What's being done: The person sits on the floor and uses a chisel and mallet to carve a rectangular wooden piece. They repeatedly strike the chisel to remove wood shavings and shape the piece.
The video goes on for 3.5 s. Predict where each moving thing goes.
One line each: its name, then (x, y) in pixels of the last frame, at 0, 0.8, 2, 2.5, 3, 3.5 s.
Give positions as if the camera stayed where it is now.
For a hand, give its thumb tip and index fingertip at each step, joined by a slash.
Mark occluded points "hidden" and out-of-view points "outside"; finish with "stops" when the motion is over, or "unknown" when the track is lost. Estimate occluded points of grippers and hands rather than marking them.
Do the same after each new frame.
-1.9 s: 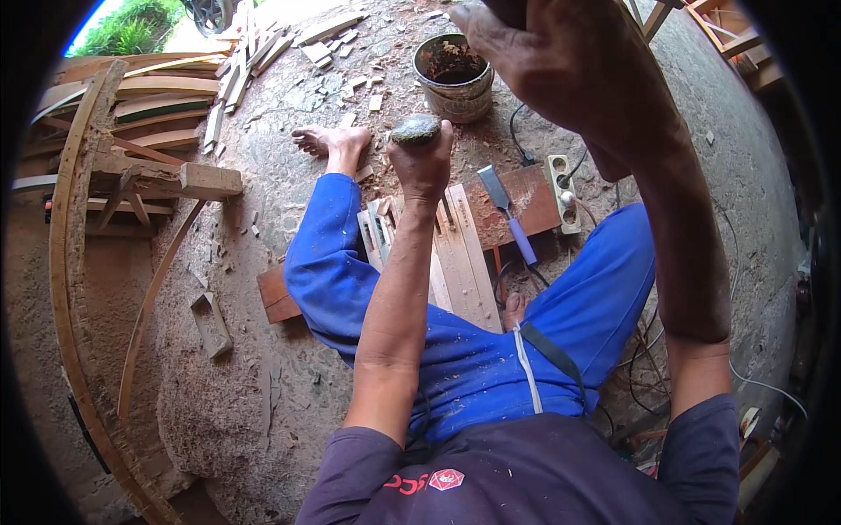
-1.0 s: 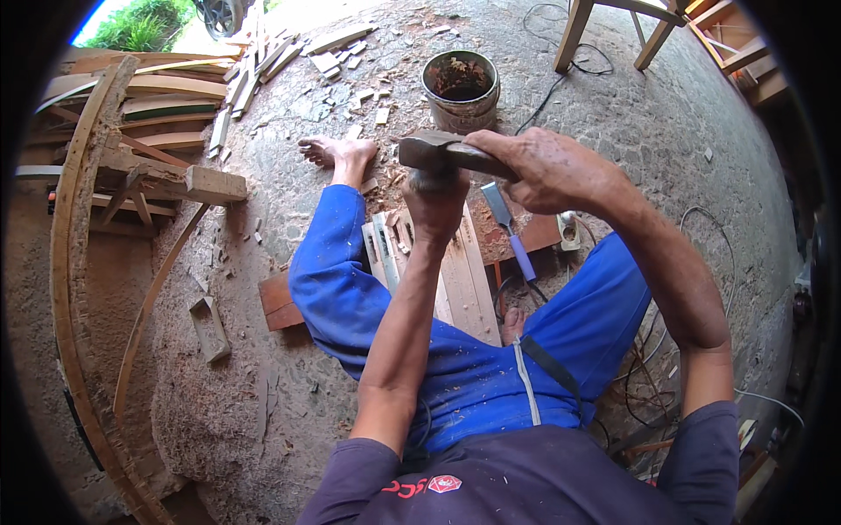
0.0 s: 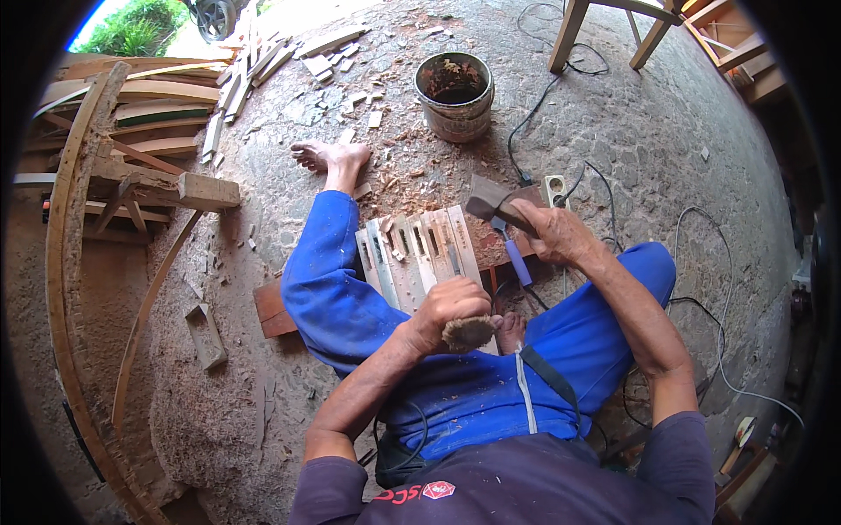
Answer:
chisel with frayed wooden handle: (468, 329) (398, 224) (442, 224) (447, 214) (440, 194) (410, 184)
hatchet with wooden handle: (513, 215) (528, 196) (494, 216) hidden (516, 240) (521, 260)
left hand: (488, 312)/(477, 307) (442, 207)/(425, 208) (479, 204)/(465, 189) (477, 212)/(463, 215) (473, 191)/(458, 195) (483, 153)/(449, 168)
right hand: (529, 235)/(516, 206) (523, 215)/(528, 193) (524, 256)/(510, 181) unknown

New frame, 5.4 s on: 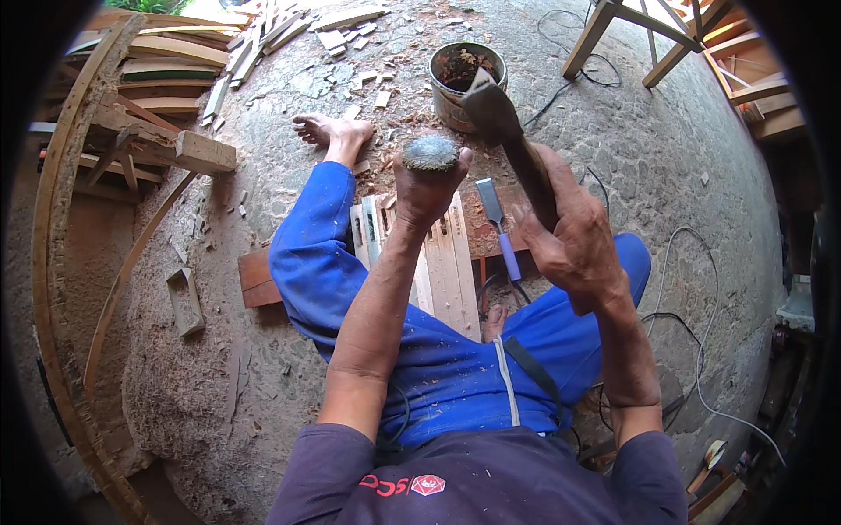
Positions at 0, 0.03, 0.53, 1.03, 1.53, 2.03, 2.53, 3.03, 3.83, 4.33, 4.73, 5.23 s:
chisel with frayed wooden handle: (430, 155) (429, 154) (430, 221) (431, 176) (432, 136) (430, 144) (419, 117) (440, 189) (435, 158) (438, 158) (434, 156) (422, 172)
hatchet with wooden handle: (526, 164) (525, 152) (465, 160) (470, 147) (529, 47) (578, 54) (459, 52) (469, 127) (502, 245) (498, 248) stops
left hand: (471, 149)/(458, 155) (469, 153)/(455, 156) (456, 134)/(454, 126) (472, 147)/(459, 128) (466, 144)/(452, 132) (467, 142)/(455, 141) (455, 120)/(451, 120) (455, 120)/(450, 116) (447, 106)/(445, 117) (446, 109)/(444, 116) (442, 109)/(439, 116) (444, 105)/(433, 118)
right hand: (524, 209)/(533, 150) (525, 201)/(534, 133) (504, 195)/(483, 136) (519, 174)/(491, 128) (514, 112)/(488, 36) (527, 103)/(512, 12) (503, 114)/(477, 25) (500, 167)/(476, 105) (485, 254)/(491, 228) (480, 257)/(487, 234) stops

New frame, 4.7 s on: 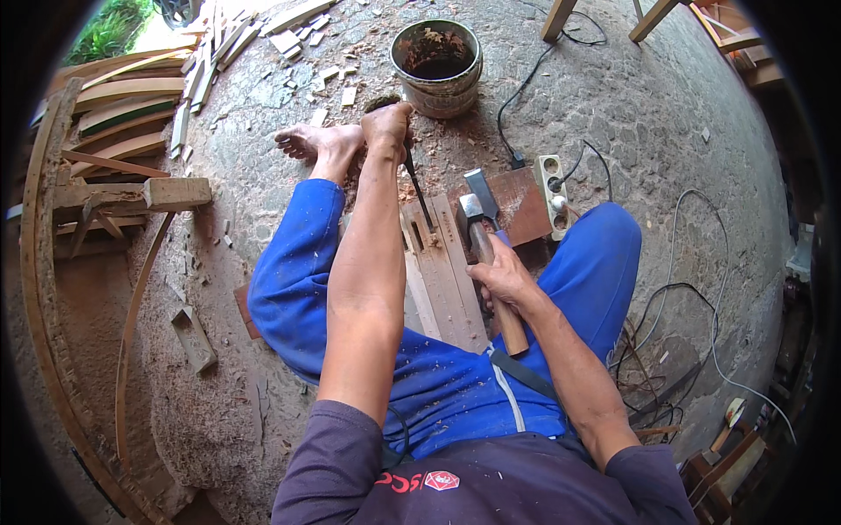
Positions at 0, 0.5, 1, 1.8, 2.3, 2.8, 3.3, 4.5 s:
chisel with frayed wooden handle: (409, 160) (395, 193) (398, 156) (395, 160) (393, 160) (361, 169) (402, 163) hidden
hatchet with wooden handle: (486, 256) (489, 254) (489, 253) (490, 254) (487, 253) (485, 250) (504, 231) (438, 218)
left hand: (408, 105)/(406, 115) (406, 111)/(396, 128) (446, 140)/(417, 146) (440, 142)/(424, 162) (429, 141)/(415, 162) (407, 154)/(397, 165) (446, 157)/(426, 159) (449, 179)/(424, 154)
right hand: (471, 271)/(475, 242) (469, 269)/(475, 237) (468, 261)/(471, 241) (469, 262)/(472, 241) (468, 262)/(471, 240) (467, 261)/(470, 236) (483, 250)/(492, 193) (494, 247)/(458, 189)

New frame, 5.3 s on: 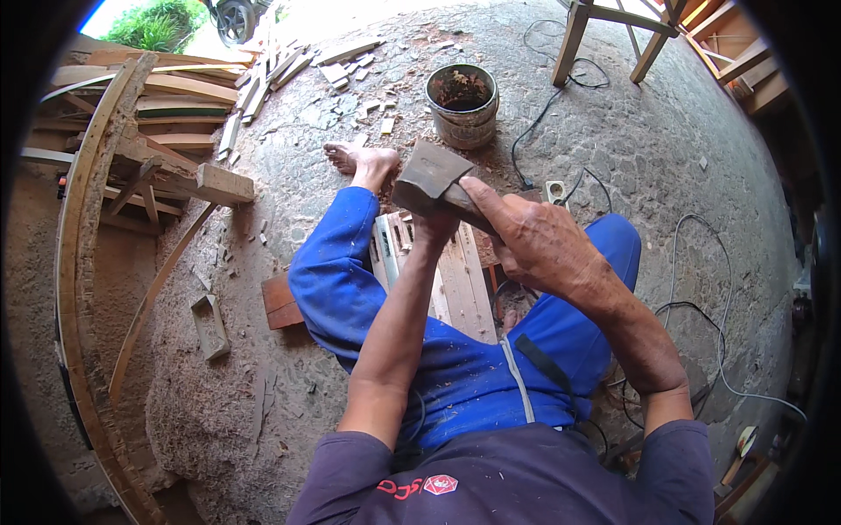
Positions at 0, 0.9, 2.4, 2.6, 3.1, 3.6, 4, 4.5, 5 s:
chisel with frayed wooden handle: hidden (428, 152) (438, 165) (435, 199) (443, 187) (431, 191) (408, 139) (434, 156) (436, 158)
hatchet with wooden handle: (463, 199) (461, 53) (453, 139) (478, 187) (510, 177) (528, 245) (500, 253) stops
left hand: (467, 174)/(458, 160) (458, 146)/(448, 150) (460, 159)/(451, 153) (463, 166)/(456, 160) (447, 136)/(445, 143) (452, 140)/(445, 151) (447, 123)/(434, 129) (471, 149)/(455, 156) (472, 152)/(457, 158)
right hand: (507, 227)/(479, 171) (497, 128)/(471, 44) (494, 176)/(467, 128) (503, 208)/(479, 158) (498, 202)/(501, 153) (510, 255)/(516, 230) (488, 265)/(493, 238) stops

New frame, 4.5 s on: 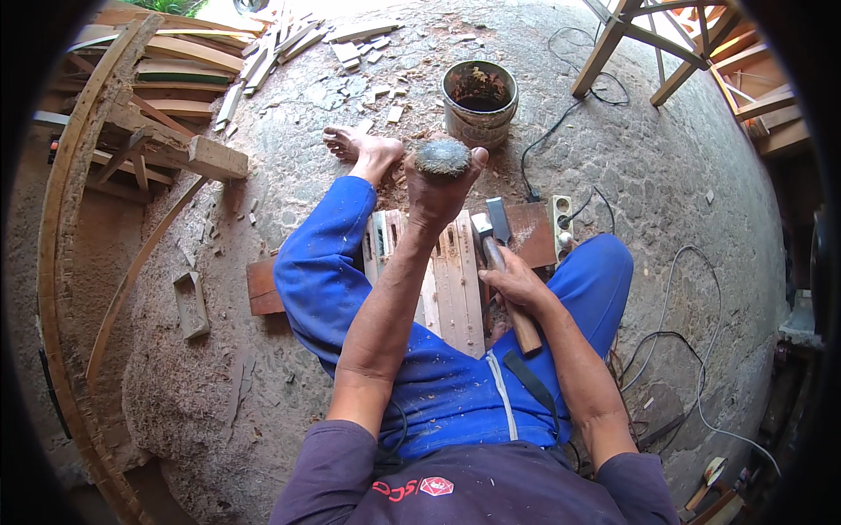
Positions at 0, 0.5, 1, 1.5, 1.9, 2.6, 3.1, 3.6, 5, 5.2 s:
chisel with frayed wooden handle: (443, 157) (444, 160) (436, 162) (436, 163) (440, 166) hidden hidden (450, 203) (438, 185) (449, 185)
hatchet with wooden handle: (498, 265) (500, 267) (501, 266) (517, 245) (517, 220) (487, 194) (486, 198) (496, 183) (510, 252) (514, 262)
left hand: (484, 155)/(465, 160) (484, 158)/(466, 162) (477, 158)/(460, 161) (470, 165)/(453, 165) (476, 166)/(459, 164) (475, 164)/(467, 150) (483, 192)/(465, 168) (481, 200)/(469, 196) (448, 132)/(442, 142) (456, 126)/(453, 139)
right hand: (482, 275)/(488, 249) (483, 273)/(488, 251) (485, 273)/(490, 252) (498, 253)/(503, 234) (497, 248)/(514, 188) (510, 235)/(501, 172) (522, 238)/(504, 182) (532, 239)/(523, 169) (497, 262)/(504, 228) (495, 273)/(501, 251)

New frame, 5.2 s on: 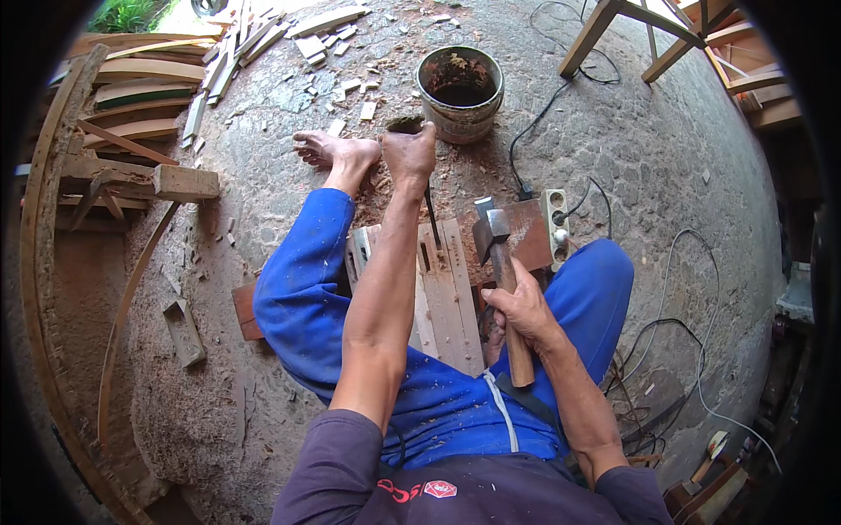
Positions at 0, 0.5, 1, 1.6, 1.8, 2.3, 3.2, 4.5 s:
chisel with frayed wooden handle: (427, 189) (381, 175) (401, 145) (421, 177) (417, 172) (428, 173) hidden hidden
hatchet with wooden handle: (506, 276) (486, 275) (489, 273) (487, 282) (486, 279) (498, 274) (464, 229) (477, 276)
left hand: (428, 123)/(426, 137) (392, 110)/(384, 123) (454, 137)/(425, 145) (466, 168)/(448, 185) (465, 169)/(447, 173) (462, 171)/(444, 171) (463, 196)/(455, 181) (474, 249)/(460, 223)
right hand: (486, 292)/(490, 263) (470, 290)/(476, 257) (473, 289)/(475, 255) (472, 294)/(474, 270) (472, 293)/(474, 268) (477, 283)/(478, 258) (510, 273)/(489, 208) (510, 306)/(489, 253)

